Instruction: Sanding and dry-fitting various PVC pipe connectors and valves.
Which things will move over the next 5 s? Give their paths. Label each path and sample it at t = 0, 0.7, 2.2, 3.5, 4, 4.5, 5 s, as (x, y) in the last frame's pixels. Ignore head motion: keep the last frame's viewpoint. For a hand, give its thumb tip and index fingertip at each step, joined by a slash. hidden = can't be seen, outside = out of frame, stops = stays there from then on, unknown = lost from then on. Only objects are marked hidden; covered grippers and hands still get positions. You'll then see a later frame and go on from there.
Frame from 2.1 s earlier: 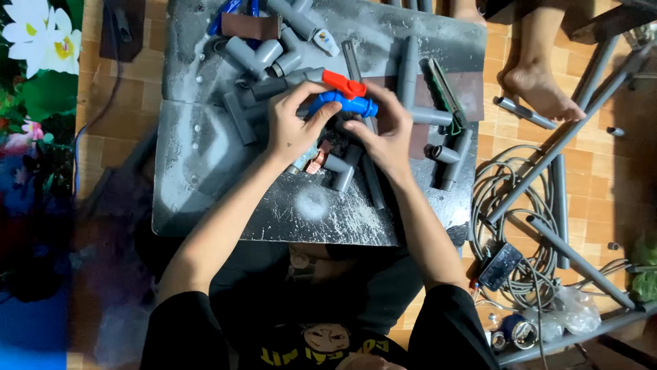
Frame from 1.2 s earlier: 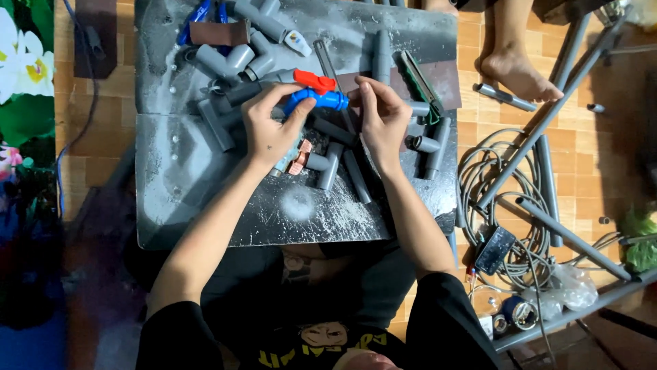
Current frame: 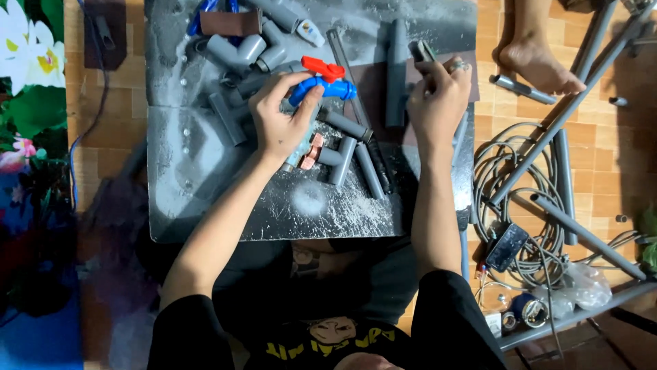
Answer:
blue plastic tap with red handle: (323, 85) (319, 81) (319, 85) (333, 88) (352, 64) (345, 74) (335, 85)
left hand: (317, 85)/(307, 79) (314, 82)/(304, 74) (311, 84)/(304, 75) (322, 93)/(313, 81) (293, 78)/(301, 80) (287, 75)/(283, 62) (319, 91)/(315, 75)
right hand: (426, 83)/(421, 67) (415, 84)/(408, 62) (368, 84)/(377, 59) (347, 101)/(354, 77) (366, 83)/(375, 60) (359, 92)/(367, 65) (348, 104)/(355, 77)

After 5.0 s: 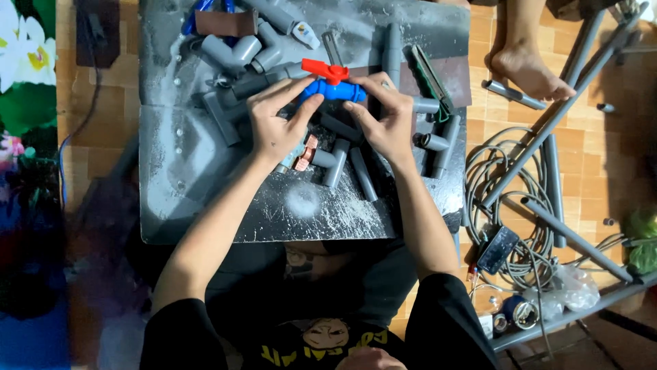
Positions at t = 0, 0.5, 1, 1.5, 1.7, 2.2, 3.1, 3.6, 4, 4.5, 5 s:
blue plastic tap with red handle: (333, 87) (336, 89) (342, 82) (343, 81) (342, 81) (340, 84) (336, 95) (335, 96) (341, 71) (339, 71) (339, 92)
left hand: (316, 93)/(312, 77) (301, 84)/(312, 82) (296, 80)/(296, 68) (282, 79)/(295, 75) (289, 85)/(293, 56) (312, 91)/(315, 76) (347, 251)/(338, 244) (343, 243)/(336, 247) (337, 255)/(330, 253) (315, 86)/(318, 84) (331, 100)/(328, 82)
right hand: (345, 106)/(352, 80) (352, 104)/(357, 80) (356, 99)/(363, 75) (357, 98)/(362, 75) (355, 99)/(360, 74) (352, 100)/(360, 78) (344, 104)/(352, 82) (346, 105)/(352, 89) (350, 81)/(362, 70) (355, 88)/(366, 76) (348, 104)/(351, 81)

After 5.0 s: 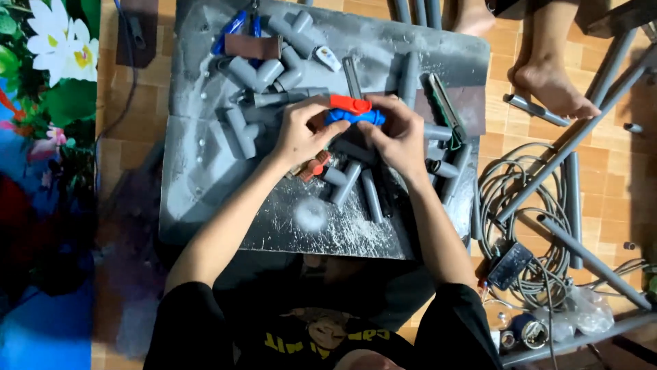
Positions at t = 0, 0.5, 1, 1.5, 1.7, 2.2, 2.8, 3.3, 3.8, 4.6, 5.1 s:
blue plastic tap with red handle: (354, 113) (350, 121) (352, 117) (343, 125) (339, 126) (344, 112) (342, 115) (341, 113) (346, 115) (333, 112) (348, 122)
left hand: (345, 121)/(344, 103) (347, 131)/(343, 122) (339, 121)/(338, 113) (337, 120)/(335, 117) (338, 122)/(328, 118) (342, 129)/(335, 109) (341, 129)/(334, 111) (341, 126)/(333, 104) (343, 130)/(336, 110) (337, 119)/(324, 103) (346, 134)/(328, 118)
right hand: (362, 125)/(367, 101) (365, 127)/(360, 113) (393, 98)/(392, 115) (367, 117)/(372, 86) (354, 127)/(359, 98) (373, 112)/(369, 109) (354, 125)/(355, 116) (356, 128)/(366, 94) (381, 106)/(376, 105) (385, 108)/(383, 97) (358, 126)/(364, 107)

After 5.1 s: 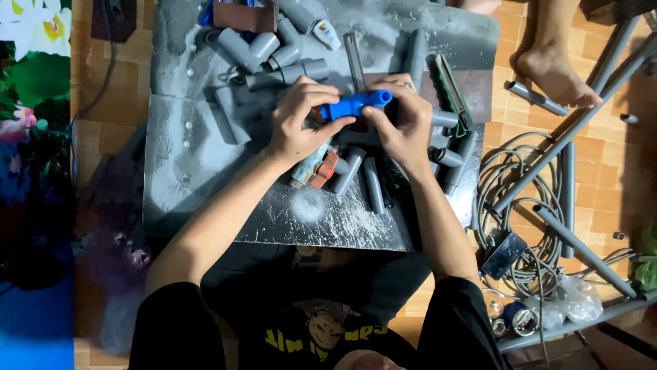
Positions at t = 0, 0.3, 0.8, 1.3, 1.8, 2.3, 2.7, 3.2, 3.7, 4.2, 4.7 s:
blue plastic tap with red handle: (354, 105) (367, 93) (372, 91) (370, 91) (357, 99) (350, 108) (352, 106) (352, 101) (352, 102) (343, 103) (342, 107)
left hand: (352, 118)/(334, 99) (341, 107)/(334, 84) (332, 99)/(333, 78) (303, 88)/(312, 87) (340, 105)/(334, 80) (333, 109)/(337, 92) (336, 109)/(337, 93) (335, 97)/(332, 92) (331, 96)/(340, 79) (322, 103)/(347, 86) (321, 103)/(344, 82)
right hand: (363, 111)/(371, 89) (375, 100)/(383, 80) (384, 99)/(395, 89) (376, 102)/(390, 87) (366, 107)/(378, 90) (366, 119)/(361, 102) (367, 113)/(358, 101) (369, 116)/(363, 97) (370, 117)/(363, 96) (357, 119)/(359, 100) (356, 120)/(357, 101)

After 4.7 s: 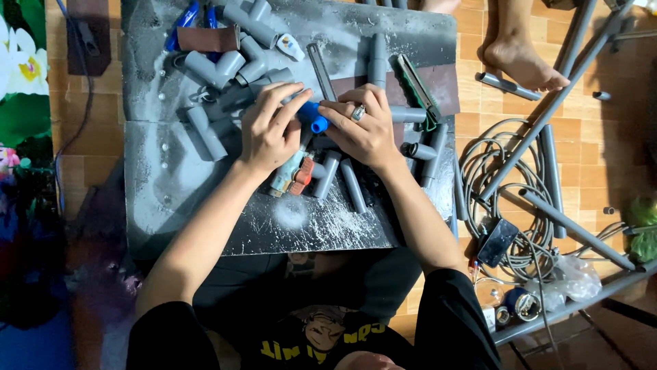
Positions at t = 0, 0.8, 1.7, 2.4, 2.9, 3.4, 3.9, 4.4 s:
blue plastic tap with red handle: (310, 114) (312, 111) (313, 107) (326, 107) (327, 98) (325, 99) (148, 92) (163, 100)
left hand: (290, 112)/(308, 90) (294, 107)/(303, 87) (286, 101)/(293, 91) (307, 114)/(312, 99) (306, 110)/(303, 96) (302, 106)/(305, 96) (162, 108)/(146, 100) (145, 106)/(146, 102)
right hand: (326, 125)/(322, 107) (325, 127)/(324, 105) (327, 119)/(332, 100) (331, 116)/(344, 100) (339, 107)/(350, 91) (345, 106)/(350, 87) (361, 89)/(357, 84) (364, 85)/(365, 80)

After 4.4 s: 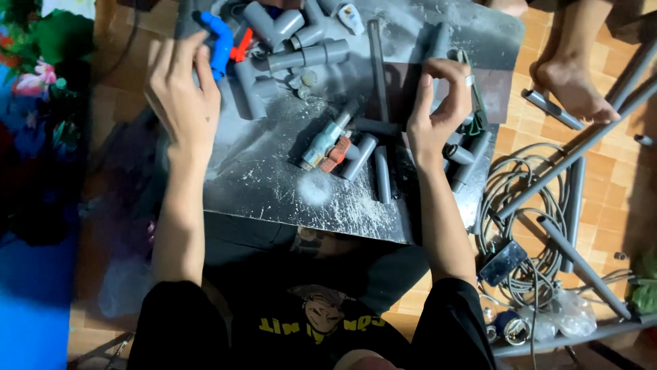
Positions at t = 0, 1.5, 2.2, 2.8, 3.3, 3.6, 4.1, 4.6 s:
short grey PVC pipe: (383, 174) (378, 181) (328, 28) (355, 67) (342, 71) (367, 113) hidden hidden
small hacksaw with black handle: (382, 99) (382, 99) (376, 76) (376, 77) (394, 70) (415, 56) (414, 57) (410, 63)
left hand: (200, 50)/(202, 46) (377, 174)/(379, 168) (322, 48)/(321, 24) (351, 74)/(326, 38) (345, 66)/(334, 36) (369, 123)/(388, 119) (366, 145)/(378, 118) (367, 146)/(369, 113)
right hand: (428, 73)/(429, 67) (427, 75)/(434, 69) (376, 93)/(383, 81) (377, 101)/(386, 85) (398, 89)/(401, 74) (415, 80)/(414, 69) (418, 83)/(415, 68) (411, 84)/(408, 73)

